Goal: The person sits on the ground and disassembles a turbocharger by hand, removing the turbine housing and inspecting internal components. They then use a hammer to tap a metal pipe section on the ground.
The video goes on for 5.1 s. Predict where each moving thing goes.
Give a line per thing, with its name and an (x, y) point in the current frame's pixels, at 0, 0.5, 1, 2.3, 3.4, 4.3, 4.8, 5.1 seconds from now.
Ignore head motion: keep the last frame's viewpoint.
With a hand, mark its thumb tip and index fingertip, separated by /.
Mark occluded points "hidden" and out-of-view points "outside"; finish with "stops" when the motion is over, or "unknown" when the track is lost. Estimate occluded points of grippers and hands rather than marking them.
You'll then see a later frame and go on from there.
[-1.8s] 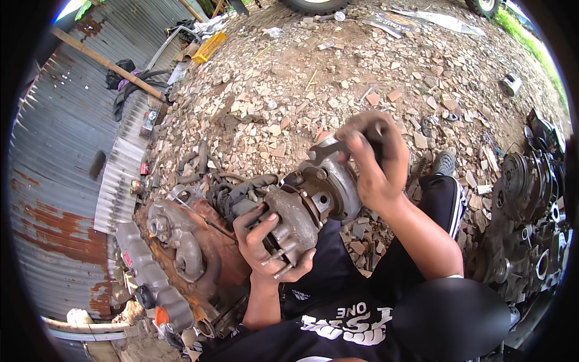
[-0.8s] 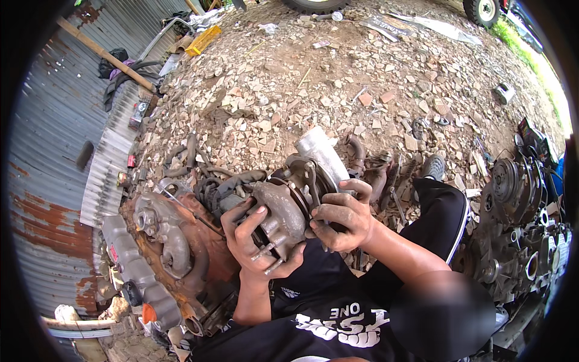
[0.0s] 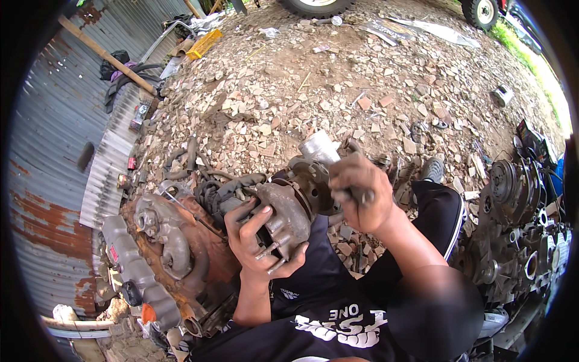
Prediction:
dark open-end wrench: (344, 186) (354, 164) (323, 194) (305, 138) (335, 169) (359, 170) (315, 197) (341, 190)
left hand: (304, 240)/(287, 231) (305, 244)/(276, 213) (298, 245)/(261, 212) (306, 247)/(275, 216) (299, 243)/(280, 233) (305, 248)/(272, 216) (301, 244)/(271, 216) (301, 247)/(264, 213)
right hand: (323, 191)/(335, 180) (379, 171)/(378, 156) (322, 222)/(328, 216) (291, 110)/(293, 131) (327, 170)/(332, 158) (386, 163)/(374, 159) (310, 229)/(314, 223) (321, 193)/(327, 179)

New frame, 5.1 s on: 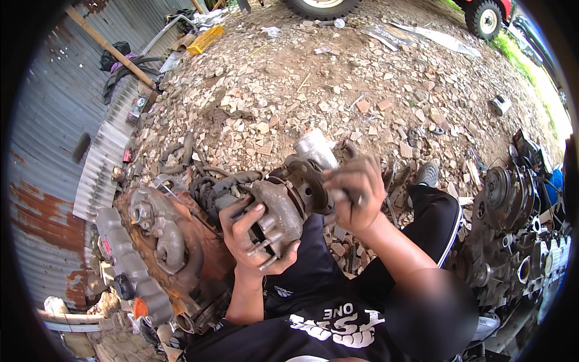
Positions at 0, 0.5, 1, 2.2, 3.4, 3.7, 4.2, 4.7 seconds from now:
dark open-end wrench: (341, 187) (361, 125) (347, 194) (329, 182) (321, 180) (320, 182) (322, 186) (315, 185)
left hand: (299, 243)/(263, 208) (304, 246)/(271, 209) (297, 243)/(268, 211) (295, 246)/(253, 209) (295, 245)/(258, 210) (296, 247)/(254, 209) (292, 246)/(251, 207) (294, 242)/(257, 206)
right hand: (321, 190)/(327, 177) (369, 89)/(351, 101) (333, 206)/(323, 174) (317, 183)/(318, 162) (314, 186)/(306, 163) (316, 185)/(305, 161) (315, 188)/(300, 163) (313, 180)/(302, 163)

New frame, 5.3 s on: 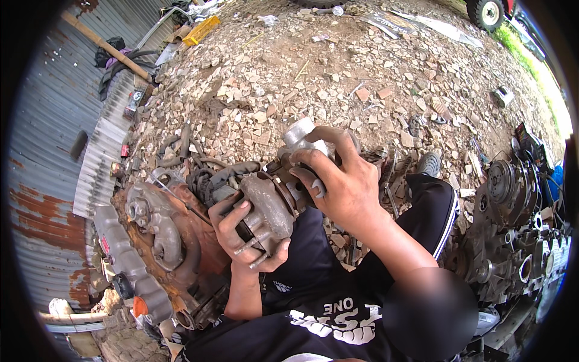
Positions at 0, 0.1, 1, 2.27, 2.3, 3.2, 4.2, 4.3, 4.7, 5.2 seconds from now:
turbocharger with silver and rusty housings: (282, 189) (282, 189) (281, 189) (287, 191) (288, 191) (302, 191) (286, 190) (283, 190) (277, 190) (273, 193)
dark open-end wrench: (316, 183) (316, 185) (313, 186) (330, 177) (331, 177) (346, 174) (346, 188) (337, 183) (329, 201) (330, 197)
left hand: (291, 239)/(249, 202) (290, 240)/(247, 202) (290, 240)/(249, 203) (296, 245)/(261, 208) (296, 245)/(263, 209) (309, 244)/(287, 214) (291, 245)/(259, 214) (292, 246)/(253, 213) (282, 242)/(253, 215) (274, 268)/(245, 217)
right hand: (313, 175)/(297, 150) (312, 176)/(297, 152) (303, 173)/(296, 152) (323, 175)/(315, 158) (324, 176)/(316, 158) (339, 174)/(335, 158) (330, 194)/(316, 173) (329, 191)/(315, 168) (312, 207)/(300, 169) (307, 201)/(292, 172)

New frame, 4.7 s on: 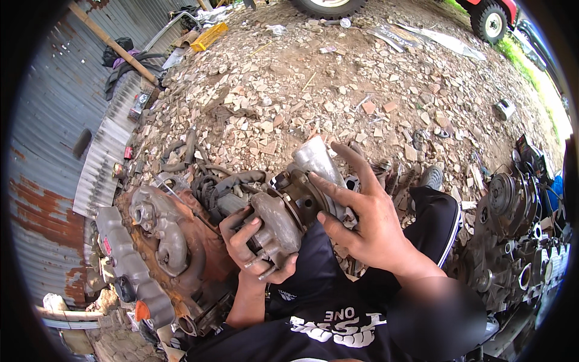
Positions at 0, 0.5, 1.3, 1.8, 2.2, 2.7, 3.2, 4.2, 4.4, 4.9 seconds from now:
dark open-end wrench: (344, 213) (344, 209) (327, 214) stops
left hand: (293, 252)/(268, 225) (287, 277)/(260, 227) (290, 201)/(277, 178) (290, 191)/(282, 171) (290, 193)/(280, 176) (293, 192)/(281, 180) (292, 183)/(277, 178) (296, 188)/(286, 181) (293, 190)/(283, 180) (286, 178)/(278, 178)
right hand: (327, 218)/(317, 181) (322, 212)/(309, 184) (313, 207)/(298, 184) (313, 206)/(298, 183) (315, 203)/(299, 178) (313, 204)/(299, 178) (318, 205)/(300, 176) (330, 210)/(302, 175) (327, 210)/(300, 178) (322, 208)/(299, 176)

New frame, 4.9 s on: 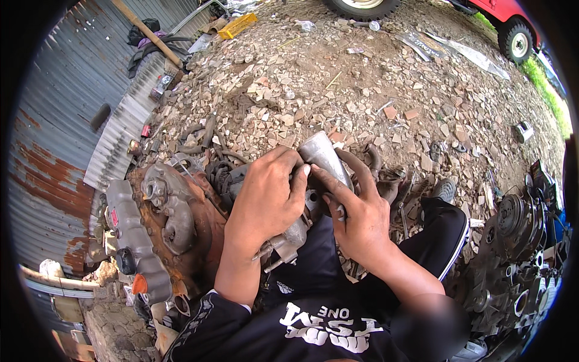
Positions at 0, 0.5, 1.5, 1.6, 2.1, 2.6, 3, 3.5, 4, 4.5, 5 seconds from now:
turbocharger with silver and rusty housings: (302, 199) (301, 198) (295, 196) (288, 197) (308, 182) (302, 192) (313, 195) (303, 196) (292, 201) (298, 203) (302, 198)
dark open-end wrench: (340, 210) (344, 206) (404, 213) (393, 227) (387, 244) hidden hidden hidden hidden hidden hidden
left hand: (304, 168)/(296, 168) (305, 170)/(306, 166) (295, 182)/(285, 172) (283, 183)/(276, 174) (303, 206)/(303, 167) (296, 189)/(291, 163) (309, 170)/(297, 166) (306, 152)/(300, 166) (231, 243)/(239, 197) (267, 244)/(256, 209) (281, 253)/(251, 199)
right hand: (335, 202)/(317, 168) (324, 191)/(318, 169) (400, 210)/(404, 217) (388, 224)/(396, 227) (384, 243)/(390, 240) (400, 226)/(404, 228) (420, 171)/(420, 163) (323, 193)/(359, 145) (315, 195)/(349, 144) (344, 188)/(340, 159) (376, 176)/(341, 155)

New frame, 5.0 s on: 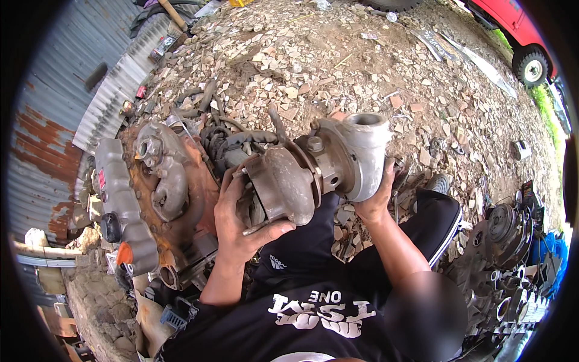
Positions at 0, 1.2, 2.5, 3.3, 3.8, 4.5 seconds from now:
turbocharger with silver and rusty housings: (315, 170) (333, 180) (338, 184) (342, 182) (321, 178) (325, 187)
left hand: (293, 226)/(260, 166) (303, 194)/(278, 146) (334, 197)/(321, 173) (340, 200)/(335, 179) (321, 193)/(308, 170) (319, 201)/(304, 181)
right hand: (392, 158)/(354, 134) (347, 185)/(381, 175) (494, 171)/(479, 182) (349, 252)/(372, 231) (346, 182)/(357, 172) (334, 118)/(338, 136)

